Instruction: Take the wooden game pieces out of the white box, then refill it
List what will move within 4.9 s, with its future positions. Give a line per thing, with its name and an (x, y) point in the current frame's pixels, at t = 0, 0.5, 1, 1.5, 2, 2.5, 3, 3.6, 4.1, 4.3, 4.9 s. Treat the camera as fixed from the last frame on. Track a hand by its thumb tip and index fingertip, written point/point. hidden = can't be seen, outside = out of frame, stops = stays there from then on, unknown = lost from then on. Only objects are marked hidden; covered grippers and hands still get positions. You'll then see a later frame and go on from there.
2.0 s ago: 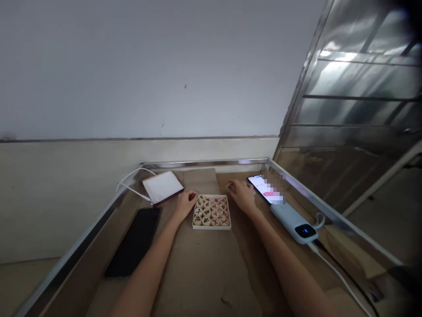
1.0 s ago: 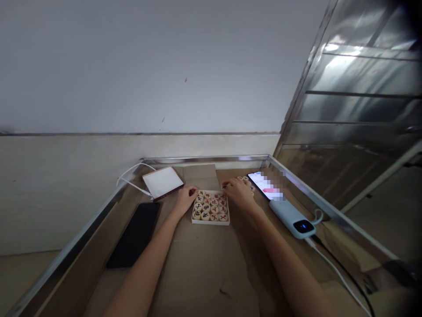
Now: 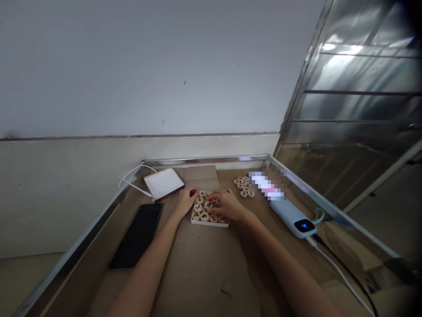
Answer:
white square box: (210, 210) (210, 209) (209, 211) (209, 209) (211, 209) (217, 220) (219, 218) (218, 221) (218, 218) (218, 220) (214, 214)
left hand: (198, 192)/(200, 192) (198, 193)/(201, 193) (198, 192)/(201, 193) (199, 192)/(201, 193) (198, 193)/(201, 193) (203, 197)/(206, 198) (206, 199)/(207, 200) (205, 198)/(206, 200) (205, 199)/(206, 200) (204, 199)/(206, 199) (202, 196)/(204, 197)
right hand: (209, 208)/(208, 203) (242, 190)/(242, 189) (213, 215)/(203, 209) (204, 225)/(202, 220) (241, 196)/(238, 196) (211, 204)/(202, 197) (231, 187)/(231, 186) (208, 210)/(203, 204) unknown

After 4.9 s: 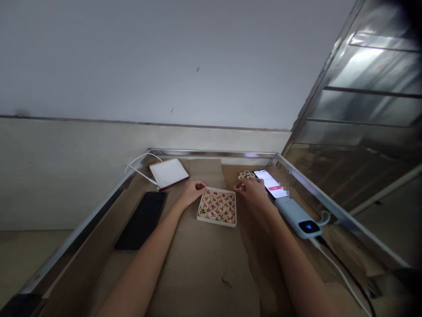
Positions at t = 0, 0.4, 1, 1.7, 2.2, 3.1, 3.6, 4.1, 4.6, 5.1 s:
white square box: (217, 207) (216, 207) (215, 203) (216, 203) (217, 201) (213, 198) stops
left hand: (206, 188)/(208, 189) (204, 188)/(207, 188) (203, 187)/(205, 186) (202, 187)/(205, 186) (202, 186)/(205, 185) (198, 184)/(200, 183) stops
right hand: (240, 187)/(239, 187) (221, 196)/(218, 194) (236, 190)/(237, 188) (227, 193)/(225, 191) (228, 190)/(227, 188) (226, 192)/(226, 191) (222, 194)/(223, 192) (236, 192)/(236, 192) (243, 189)/(241, 187) (223, 204)/(224, 199)

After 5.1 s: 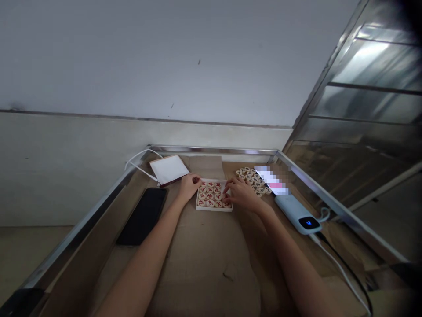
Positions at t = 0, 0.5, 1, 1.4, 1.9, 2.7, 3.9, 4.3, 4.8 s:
right hand: (224, 201)/(224, 195) (238, 183)/(240, 182) (233, 183)/(231, 182) (225, 202)/(226, 202) (232, 183)/(232, 180) (226, 186)/(222, 183) (239, 180)/(237, 177) (219, 194)/(214, 193) (226, 184)/(225, 181)

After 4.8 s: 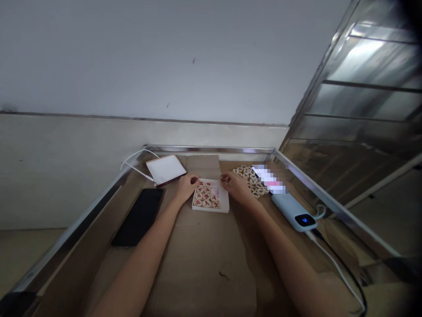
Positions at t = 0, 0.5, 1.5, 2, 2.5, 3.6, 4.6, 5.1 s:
white square box: (211, 195) (211, 196) (211, 196) (211, 197) (210, 196) (211, 196) (212, 204) (212, 204)
right hand: (223, 183)/(222, 180) (237, 177)/(234, 177) (231, 180)/(229, 177) (221, 197)/(217, 192) (217, 210)/(215, 206) (238, 190)/(237, 189) (221, 185)/(222, 181) (234, 180)/(232, 180)

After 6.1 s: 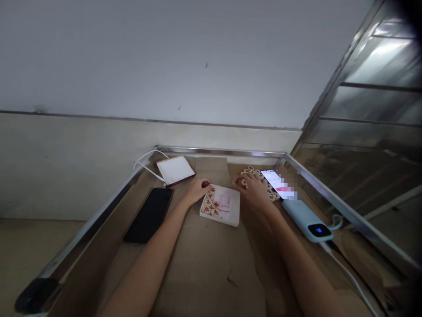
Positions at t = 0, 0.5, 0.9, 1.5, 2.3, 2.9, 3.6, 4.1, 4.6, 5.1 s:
white square box: (220, 205) (220, 205) (219, 202) (219, 198) (218, 202) (219, 211) stops
right hand: (235, 186)/(237, 184) (244, 186)/(245, 184) (220, 206)/(214, 201) (245, 193)/(242, 191) (217, 212)/(213, 206) (239, 183)/(239, 184) (214, 201)/(211, 196) (230, 179)/(228, 179) (231, 181)/(229, 179) (212, 206)/(207, 199)

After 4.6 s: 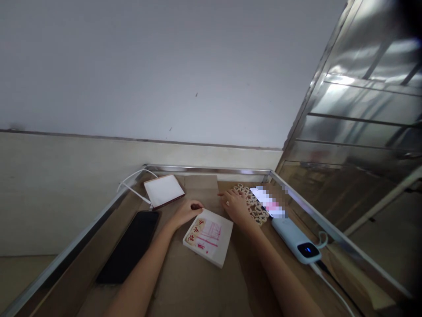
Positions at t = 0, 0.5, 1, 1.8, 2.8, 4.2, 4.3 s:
white square box: (208, 237) (208, 238) (209, 234) (208, 234) (206, 223) (205, 234) (206, 233)
round wooden game piece: (196, 230) (196, 230) (196, 230) (196, 228) (222, 207) hidden hidden
round wooden game piece: (200, 223) (198, 220) (221, 208) hidden hidden hidden hidden
left hand: (202, 211)/(205, 212) (201, 209)/(205, 209) (202, 209)/(205, 210) (202, 208)/(204, 209) (195, 204)/(197, 203) (202, 209)/(205, 210) (202, 209)/(204, 210)
right hand: (222, 201)/(220, 199) (203, 230)/(197, 223) (222, 209)/(224, 206) (206, 232)/(197, 226) (226, 215)/(220, 212) (224, 204)/(221, 204) (224, 204)/(220, 201)

